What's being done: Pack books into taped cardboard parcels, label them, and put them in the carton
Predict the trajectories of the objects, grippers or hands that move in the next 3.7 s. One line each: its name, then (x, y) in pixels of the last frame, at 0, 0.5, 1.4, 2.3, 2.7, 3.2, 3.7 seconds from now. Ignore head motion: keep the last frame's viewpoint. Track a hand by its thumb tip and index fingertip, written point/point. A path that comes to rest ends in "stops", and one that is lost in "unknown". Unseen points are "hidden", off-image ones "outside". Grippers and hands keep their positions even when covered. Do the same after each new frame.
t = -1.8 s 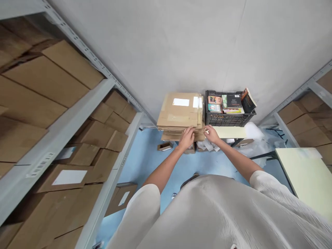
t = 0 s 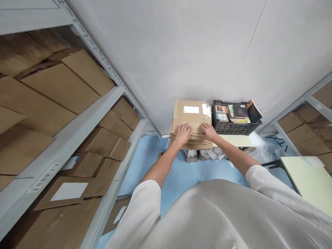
small cardboard box with white labels: (191, 116) (192, 116) (201, 106) (320, 152) outside outside (321, 182)
left hand: (190, 133)/(192, 127) (192, 134)/(192, 125) (198, 122)/(204, 114) (302, 157)/(311, 157) (316, 175)/(329, 182) (311, 172)/(318, 180) (299, 167)/(305, 171)
right hand: (201, 134)/(199, 127) (199, 134)/(197, 127) (212, 121)/(207, 115) (321, 172)/(317, 162) outside (316, 183)/(316, 182) (315, 191)/(314, 190)

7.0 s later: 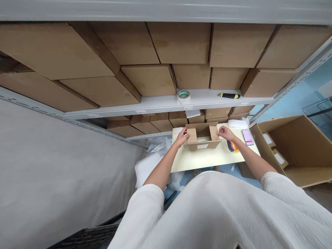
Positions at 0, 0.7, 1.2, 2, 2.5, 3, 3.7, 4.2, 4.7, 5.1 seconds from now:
small cardboard box with white labels: (203, 136) (204, 138) (207, 138) (206, 142) (207, 141) (208, 142) stops
orange and blue tape dispenser: (233, 145) (233, 145) (233, 145) (233, 145) (233, 145) (233, 142) (230, 132) (215, 131) (218, 134) (220, 134)
left hand: (191, 134)/(189, 125) (193, 140)/(189, 130) (197, 138)/(194, 128) (198, 144)/(196, 135) (213, 146)/(213, 139) (211, 146)/(211, 138) (211, 146)/(212, 138) (206, 147)/(206, 139) (203, 145)/(205, 140) (208, 133)/(206, 131)
right hand: (215, 134)/(218, 131) (217, 129)/(215, 131) (219, 136)/(219, 130) (219, 141)/(217, 135) (221, 140)/(219, 135) (229, 148)/(229, 146) (233, 134)/(231, 134) (217, 136)/(219, 133) (223, 141)/(222, 134) (225, 140)/(223, 135)

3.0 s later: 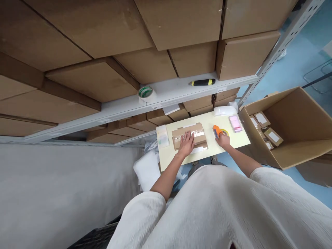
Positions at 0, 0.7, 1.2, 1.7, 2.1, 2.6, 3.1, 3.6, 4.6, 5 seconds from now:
orange and blue tape dispenser: (219, 133) (211, 126) (191, 129) (197, 130) (198, 130) (197, 131) (190, 134) (187, 133) stops
left hand: (194, 142)/(194, 133) (194, 142)/(195, 133) (188, 144)/(188, 135) (185, 143)/(187, 136) (185, 131)/(183, 128) (187, 132)/(182, 127) (176, 136)/(169, 132) (168, 140)/(162, 138) (177, 138)/(172, 134) (174, 141)/(173, 134)
right hand: (216, 139)/(217, 137) (215, 127)/(214, 126) (194, 133)/(198, 129) (203, 136)/(202, 129) (205, 136)/(203, 130) (204, 137)/(202, 130) (202, 138)/(198, 132) (197, 136)/(193, 130) (195, 136)/(192, 130) (194, 136)/(192, 130)

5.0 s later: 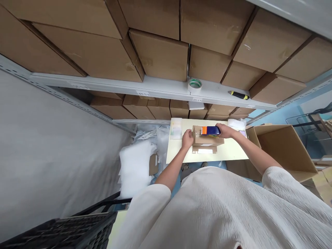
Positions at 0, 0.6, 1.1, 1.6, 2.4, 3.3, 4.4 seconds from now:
small cardboard box with white labels: (206, 140) (209, 140) (211, 138) (212, 137) (213, 137) (213, 138) (210, 138)
orange and blue tape dispenser: (210, 131) (212, 133) (234, 136) (241, 136) (230, 136) (233, 136) (234, 139)
left hand: (192, 136)/(193, 130) (200, 141)/(200, 125) (200, 141)/(199, 127) (198, 140)/(199, 127) (201, 141)/(200, 127) (201, 141)/(201, 129) (206, 144)/(203, 133)
right hand: (217, 136)/(216, 130) (221, 137)/(218, 131) (242, 140)/(239, 135) (246, 141)/(244, 137) (234, 142)/(230, 135) (232, 140)/(234, 138) (215, 144)/(218, 134)

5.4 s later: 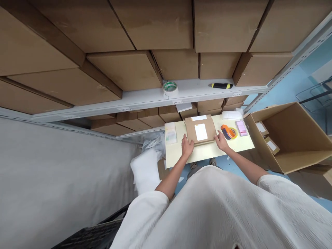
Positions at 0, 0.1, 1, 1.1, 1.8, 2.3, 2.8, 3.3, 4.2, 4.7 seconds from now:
pastel-covered book: (171, 133) (171, 133) (171, 133) (171, 133) (171, 133) (171, 133) (170, 133) (172, 132) (184, 117) (200, 133)
left hand: (191, 139)/(184, 132) (191, 137)/(184, 131) (182, 131)/(177, 129) (181, 132)/(176, 129) (192, 145)/(191, 135) (193, 146)/(191, 135) (168, 135)/(166, 134) (172, 135)/(170, 135) (179, 126)/(177, 124) (194, 129)/(196, 128)

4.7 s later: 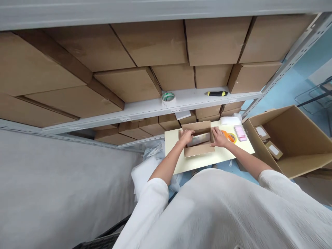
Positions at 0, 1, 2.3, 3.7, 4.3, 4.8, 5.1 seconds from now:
orange and blue tape dispenser: (229, 136) (229, 136) (228, 136) (201, 130) (203, 130) stops
left hand: (193, 136)/(195, 135) (187, 150)/(185, 139) (191, 145)/(192, 138) (191, 145)/(193, 137) (191, 145)/(193, 138) (189, 143)/(191, 136) (193, 134)/(193, 131)
right hand: (210, 146)/(211, 127) (212, 131)/(213, 126) (225, 140)/(227, 137) (206, 130)/(204, 130) (210, 136)/(208, 129) (215, 134)/(211, 129) (213, 135)/(211, 129)

